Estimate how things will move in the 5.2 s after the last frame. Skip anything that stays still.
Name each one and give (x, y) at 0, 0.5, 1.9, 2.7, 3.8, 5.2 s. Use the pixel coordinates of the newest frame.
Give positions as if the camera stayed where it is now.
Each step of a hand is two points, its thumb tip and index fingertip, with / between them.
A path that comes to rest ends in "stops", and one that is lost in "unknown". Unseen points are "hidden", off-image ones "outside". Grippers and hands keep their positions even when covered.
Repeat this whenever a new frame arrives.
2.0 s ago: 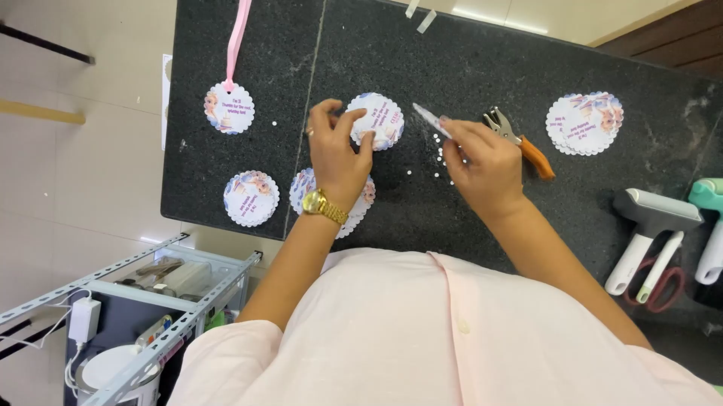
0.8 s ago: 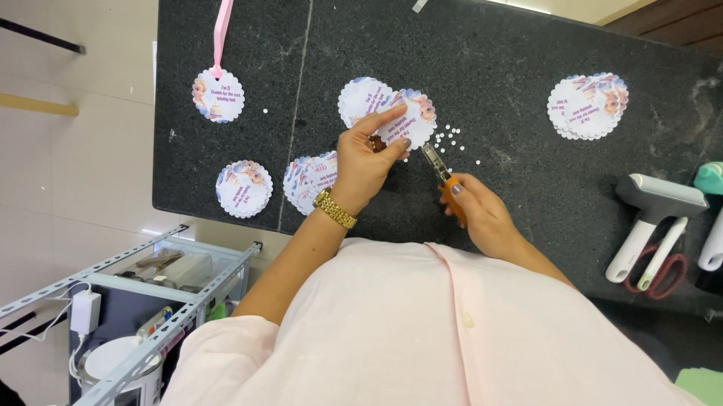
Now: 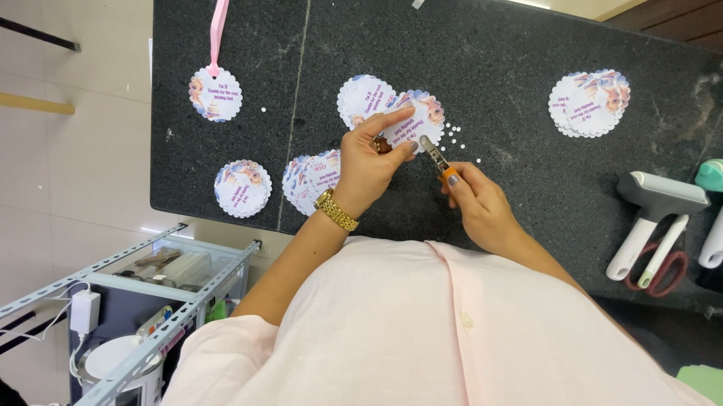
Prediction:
orange-handled hole punch: (445, 170) (446, 172) (476, 158) (476, 170) (456, 163) (461, 162)
round scalloped printed tag: (413, 122) (412, 125) (344, 181) (344, 181) (344, 181) hidden
round scalloped printed tag: (366, 101) (366, 101) (373, 106) (393, 80) (431, 110) (343, 175)
left hand: (415, 143)/(410, 107) (416, 142)/(409, 112) (377, 131)/(371, 88) (379, 96)/(375, 66) (422, 127)/(424, 103) (343, 162)/(338, 136)
right hand: (454, 175)/(438, 170) (454, 179)/(443, 174) (476, 174)/(483, 145) (481, 188)/(459, 166) (462, 175)/(451, 159) (463, 175)/(464, 152)

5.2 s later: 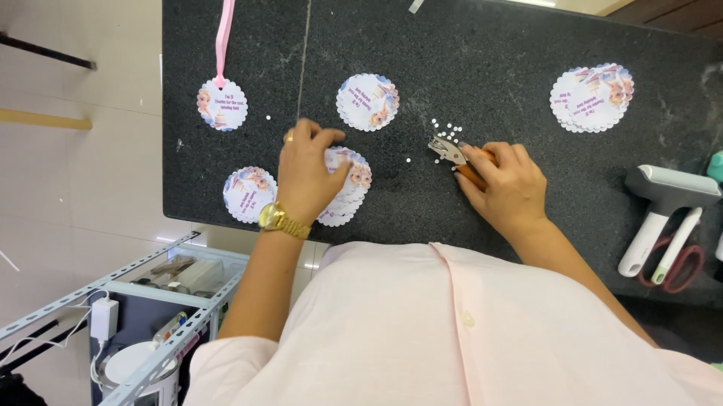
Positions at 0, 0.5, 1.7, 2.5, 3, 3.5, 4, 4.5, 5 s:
orange-handled hole punch: (462, 161) (477, 164) (453, 167) (452, 166) (458, 172) (470, 159) (463, 159) (471, 160) (448, 170)
round scalloped printed tag: (367, 101) (372, 101) (418, 119) (418, 120) (421, 130) (385, 143) (345, 179) stops
round scalloped printed tag: hidden hidden (366, 93) (366, 93) (366, 93) (366, 93) (366, 93) (369, 89) (404, 120)
left hand: (345, 165)/(340, 140) (383, 122)/(367, 70) (416, 123)/(409, 114) (416, 124)/(409, 114) (427, 132)/(425, 116) (387, 142)/(383, 97) (377, 116)/(331, 73) (375, 108)/(356, 66) (406, 134)/(408, 106)
right hand: (465, 174)/(466, 150) (476, 173)/(482, 151) (457, 174)/(446, 165) (458, 175)/(448, 169) (455, 182)/(451, 163) (466, 178)/(474, 144) (467, 170)/(469, 144) (469, 178)/(477, 146) (450, 179)/(443, 160)

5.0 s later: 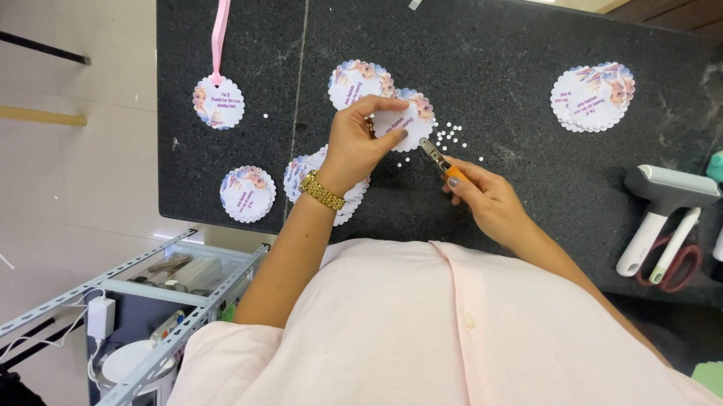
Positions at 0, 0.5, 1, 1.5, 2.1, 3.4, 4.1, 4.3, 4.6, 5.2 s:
orange-handled hole punch: (447, 169) (448, 168) (450, 167) (454, 170) (464, 166) (447, 171) (448, 167) (448, 168) (449, 167) (453, 171)
round scalloped printed tag: (403, 120) (410, 122) (411, 123) (413, 128) (382, 148) (343, 181) hidden hidden hidden hidden
round scalloped printed tag: (360, 87) (360, 87) (360, 87) (360, 87) (360, 87) (394, 117) (412, 120) (411, 120) (410, 119) (414, 126)
left hand: (405, 134)/(407, 105) (413, 138)/(413, 107) (416, 137)/(414, 108) (431, 142)/(427, 111) (385, 149)/(393, 142) (391, 125)/(401, 98) (416, 136)/(414, 106) (415, 135)/(413, 105) (414, 133)/(414, 103) (424, 139)/(419, 111)
right hand: (450, 179)/(442, 159) (451, 178)/(442, 160) (457, 178)/(445, 167) (457, 177)/(448, 163) (470, 177)/(469, 155) (451, 182)/(439, 165) (453, 177)/(441, 162) (454, 177)/(441, 161) (454, 177)/(442, 163) (456, 177)/(445, 172)

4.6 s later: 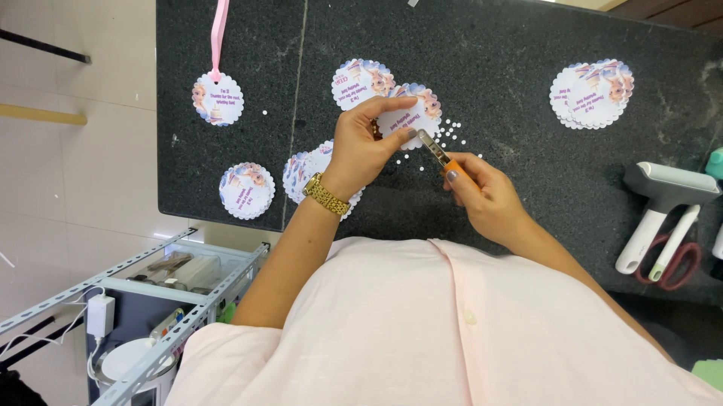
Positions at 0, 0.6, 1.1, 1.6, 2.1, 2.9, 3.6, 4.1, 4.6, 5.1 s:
orange-handled hole punch: (447, 164) (452, 168) (457, 164) (453, 162) (488, 140) (487, 141) (486, 141) (486, 141) (487, 141) (440, 167)
round scalloped printed tag: (409, 115) (412, 123) (411, 130) (395, 135) (340, 168) stops
round scalloped printed tag: (363, 86) (363, 86) (363, 86) (363, 86) (363, 86) (363, 86) (363, 86) (363, 86) (365, 84) (382, 103)
left hand: (412, 129)/(412, 100) (423, 135)/(417, 108) (415, 134)/(415, 121) (399, 138)/(394, 128) (341, 158)/(331, 125) (363, 109)/(358, 49) (364, 110)/(346, 61) (364, 110)/(350, 62) (360, 109)/(352, 62) (386, 114)/(387, 85)
right hand: (453, 174)/(440, 160) (455, 173)/(444, 169) (451, 187)/(453, 149) (461, 182)/(449, 148) (483, 165)/(493, 128) (487, 163)/(487, 128) (487, 163)/(486, 129) (487, 165)/(487, 130) (487, 165)/(486, 130) (442, 179)/(433, 164)

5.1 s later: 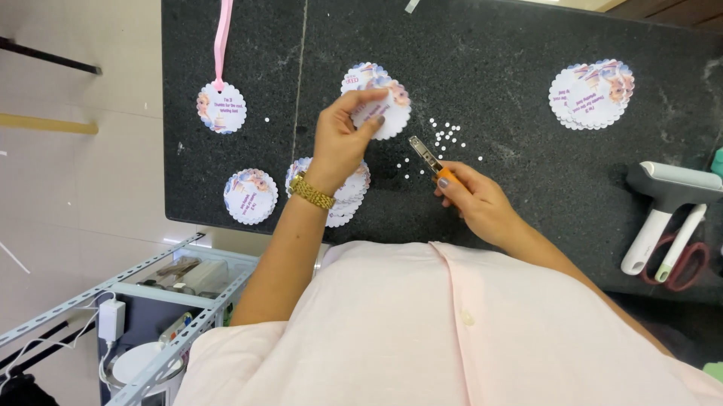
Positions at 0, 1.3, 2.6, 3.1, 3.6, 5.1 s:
orange-handled hole punch: (441, 170) (445, 168) (464, 158) (468, 160) (469, 161) (453, 158)
round scalloped printed tag: (381, 109) (404, 123) (341, 177) stops
round scalloped printed tag: (365, 83) (365, 83) (365, 83) (358, 43) (382, 17) (416, 108)
left hand: (385, 119)/(386, 91) (410, 137)/(411, 105) (346, 170)/(338, 152) (369, 83)/outside (381, 24)/outside (411, 125)/(408, 94)
right hand: (443, 182)/(434, 168) (450, 174)/(440, 168) (471, 173)/(469, 146) (474, 174)/(474, 148) (471, 172)/(470, 145) (458, 163)/(446, 157)

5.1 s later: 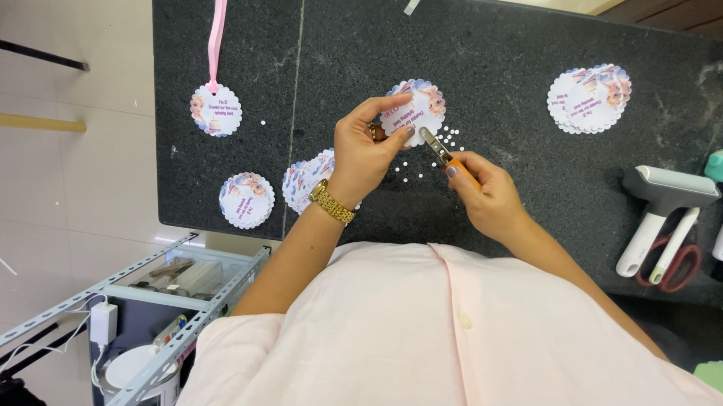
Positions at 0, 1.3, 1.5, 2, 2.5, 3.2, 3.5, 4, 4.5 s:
orange-handled hole punch: (450, 161) (465, 163) (532, 168) (550, 184) stops
round scalloped printed tag: (413, 112) (334, 161) (336, 180) (334, 177) stops
left hand: (409, 129)/(405, 98) (337, 165)/(330, 134) (325, 184)/(324, 166) (394, 282)/(404, 276) (393, 250)/(416, 257) (385, 239)/(417, 248) (376, 241)/(405, 252) (365, 242)/(384, 246) (234, 226)/(237, 236)
right hand: (455, 167)/(443, 160) (466, 178)/(472, 154) (525, 183)/(547, 160) (414, 184)/(452, 132) (385, 277)/(378, 226) (387, 324)/(376, 267) (389, 226)/(393, 162) (365, 333)/(344, 286) (315, 228)/(334, 172)

